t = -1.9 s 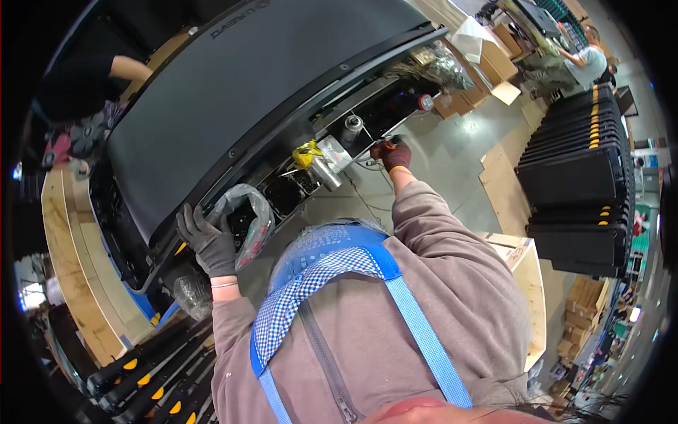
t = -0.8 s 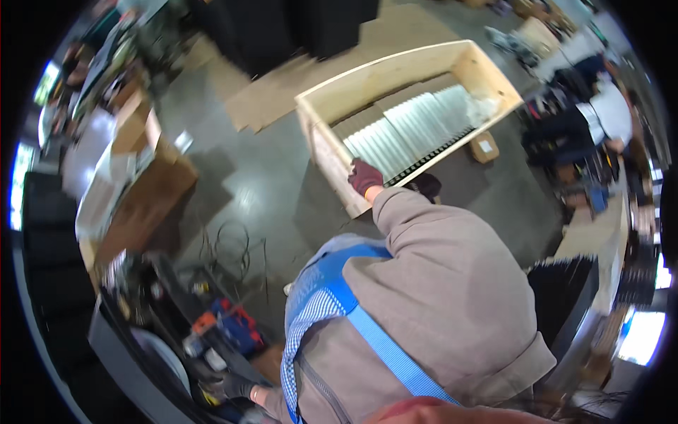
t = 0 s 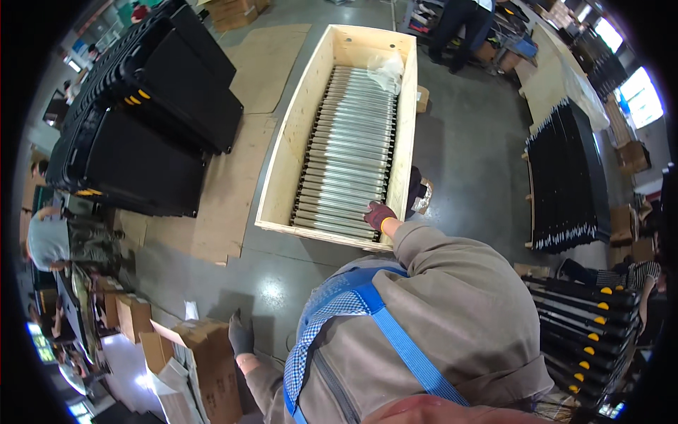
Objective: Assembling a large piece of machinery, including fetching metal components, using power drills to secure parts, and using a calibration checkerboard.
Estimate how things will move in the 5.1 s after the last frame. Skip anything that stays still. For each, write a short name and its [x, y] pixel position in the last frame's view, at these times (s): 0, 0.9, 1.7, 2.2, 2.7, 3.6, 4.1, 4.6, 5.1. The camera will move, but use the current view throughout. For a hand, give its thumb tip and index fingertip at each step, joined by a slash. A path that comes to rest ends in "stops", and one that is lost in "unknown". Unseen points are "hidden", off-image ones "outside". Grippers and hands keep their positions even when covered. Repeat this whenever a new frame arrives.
silver metal roller: hidden [341, 184] [339, 189] [329, 206] [313, 159] [140, 264] [112, 326] [153, 406] outside
left hand: [250, 316]/[238, 308] [280, 187]/[261, 175] [287, 198]/[260, 183] [281, 202]/[263, 184] [247, 365]/[232, 369] outside outside outside outside
right hand: [365, 217]/[369, 210] [374, 185]/[384, 183] [369, 213]/[375, 213] [342, 231]/[342, 234] [329, 209]/[325, 212] [165, 349]/[155, 344] [158, 376]/[152, 374] [178, 414]/[175, 417] outside

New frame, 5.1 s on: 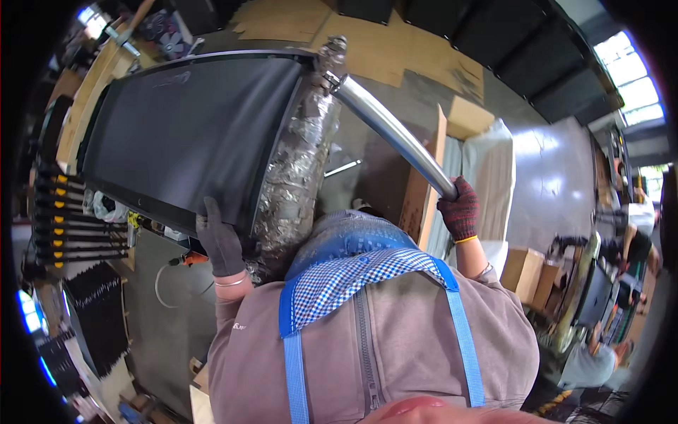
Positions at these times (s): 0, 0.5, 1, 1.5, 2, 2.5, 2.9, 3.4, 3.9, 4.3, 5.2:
silver metal roller: [394, 132] [348, 56] [296, 45] [278, 53] [282, 47] [280, 61] [220, 236] [241, 234] [247, 229] stops
black treadmill deck with belt: [185, 138] [184, 122] [187, 112] [194, 121] [197, 120] [172, 140] stops
left hand: [207, 199]/[214, 196] [214, 226]/[200, 221] [209, 223]/[196, 229] [216, 232]/[205, 239] [217, 248]/[211, 246] [227, 259]/[215, 256] [225, 251]/[213, 247] [247, 253]/[234, 244] [226, 267]/[216, 268] [225, 254]/[216, 262] [225, 268]/[208, 270]
right hand: [443, 196]/[449, 180] [415, 70]/[415, 58] [309, 47]/[296, 40] [290, 57]/[274, 57] [297, 44]/[282, 44] [291, 59]/[281, 60] [297, 55]/[283, 55] [322, 62]/[302, 62] [312, 66]/[302, 63] [310, 63]/[305, 56] [296, 79]/[287, 65]

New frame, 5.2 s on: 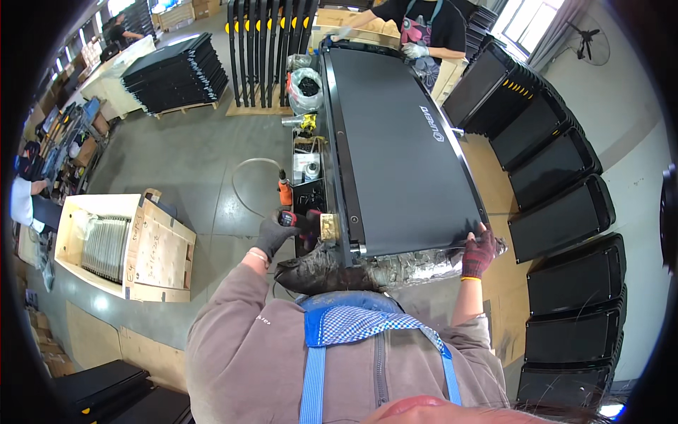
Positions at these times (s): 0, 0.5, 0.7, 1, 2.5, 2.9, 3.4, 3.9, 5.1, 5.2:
blue cordless drill: [297, 220] [397, 202] [427, 231] [428, 296] [417, 296] [415, 297] [406, 289] [397, 283] [472, 304] [471, 302]
left hand: [299, 230]/[288, 211] [348, 272]/[356, 257] [354, 272]/[366, 257] [316, 225]/[319, 218] [323, 241]/[328, 236] [317, 233]/[322, 228] [304, 215]/[309, 207] [347, 236]/[351, 232] [481, 259]/[480, 261] [482, 258]/[480, 260]
right hand: [472, 235]/[479, 224] [404, 240]/[383, 203] [407, 253]/[401, 224] [399, 286]/[409, 272] [395, 284]/[407, 262] [393, 286]/[408, 261] [386, 280]/[396, 259] [396, 296]/[397, 269] [462, 312]/[471, 301] [461, 310]/[470, 301]

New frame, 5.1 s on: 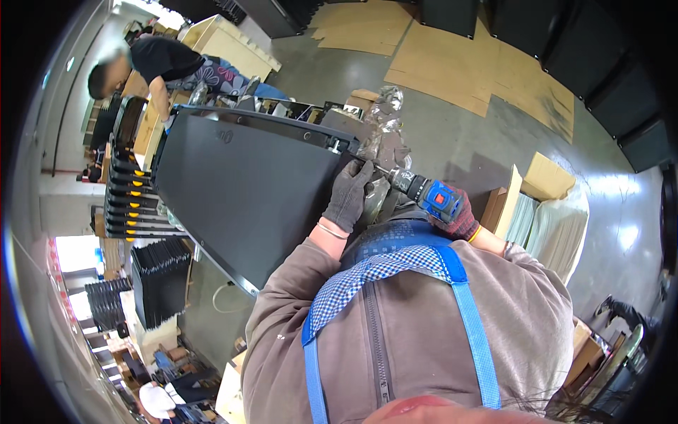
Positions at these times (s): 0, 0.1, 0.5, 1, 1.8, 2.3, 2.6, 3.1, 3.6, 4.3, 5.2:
blue cordless drill: [429, 195] [428, 192] [427, 188] [415, 174] [413, 174] [410, 175] [411, 174] [433, 205] [413, 251] [423, 267] [388, 314]
left hand: [370, 163]/[376, 161] [372, 159]/[377, 157] [370, 155]/[374, 152] [358, 173]/[348, 153] [336, 179]/[324, 147] [336, 178]/[325, 147] [335, 179]/[328, 146] [331, 180]/[321, 153] [318, 187]/[317, 173] [331, 189]/[324, 164] [325, 306]/[332, 299]
right hand: [428, 215]/[424, 195] [427, 211]/[424, 193] [427, 207]/[424, 192] [422, 200]/[415, 179] [418, 195]/[414, 170] [411, 199]/[404, 177] [412, 195]/[408, 177] [425, 222]/[423, 213] [408, 267]/[403, 255] [412, 284]/[414, 274] [385, 325]/[378, 315]

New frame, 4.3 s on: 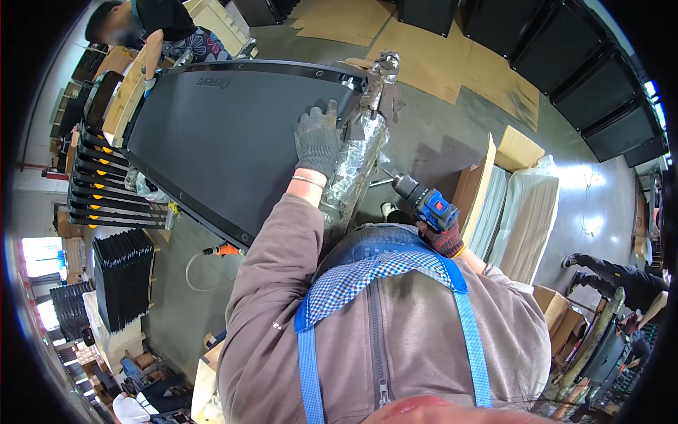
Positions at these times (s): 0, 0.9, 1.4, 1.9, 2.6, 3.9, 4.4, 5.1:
blue cordless drill: [428, 205] [400, 253] [386, 285] [377, 278] [351, 276] [351, 275] [345, 275] [388, 215]
left hand: [336, 127]/[332, 102] [334, 247]/[338, 242] [323, 289]/[321, 273] [311, 261]/[318, 251] [291, 277]/[290, 254] [259, 250]/[296, 232] [262, 246]/[298, 232] [294, 273]/[300, 227]
right hand: [419, 223]/[420, 212] [397, 268]/[390, 256] [386, 297]/[376, 278] [376, 280]/[370, 266] [355, 292]/[354, 265] [347, 285]/[342, 263] [344, 285]/[336, 262] [383, 225]/[378, 209]

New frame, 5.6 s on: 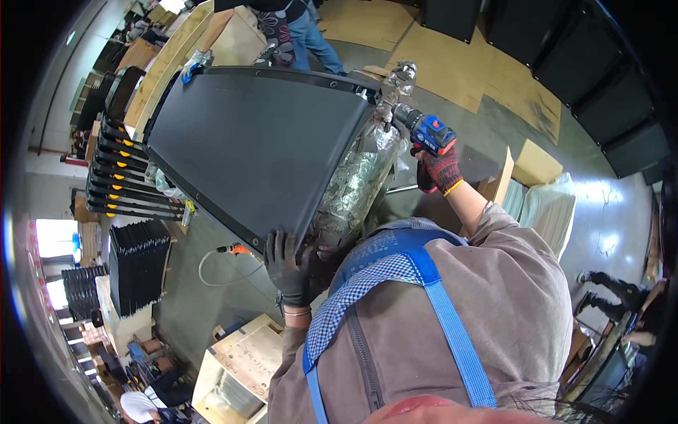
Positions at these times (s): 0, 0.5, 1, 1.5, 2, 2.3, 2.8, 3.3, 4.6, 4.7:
blue cordless drill: [426, 134] [426, 127] [428, 132] [412, 199] [282, 281] [258, 275] [324, 239] hidden hidden hidden
left hand: [309, 248]/[290, 233] [295, 247]/[286, 239] [295, 245]/[285, 239] [276, 256]/[268, 246] [284, 361]/[284, 356] [306, 395]/[308, 390] [254, 369]/[258, 366] [227, 331]/[234, 331] [174, 309]/[175, 308] [167, 303]/[169, 301]
right hand: [422, 150]/[419, 134] [417, 147]/[411, 128] [424, 146]/[419, 134] [412, 211]/[406, 211] [290, 301]/[282, 286] [247, 274]/[253, 268] [309, 235]/[311, 237] [183, 200]/[180, 199] [109, 219]/[109, 213] [103, 213]/[103, 206]

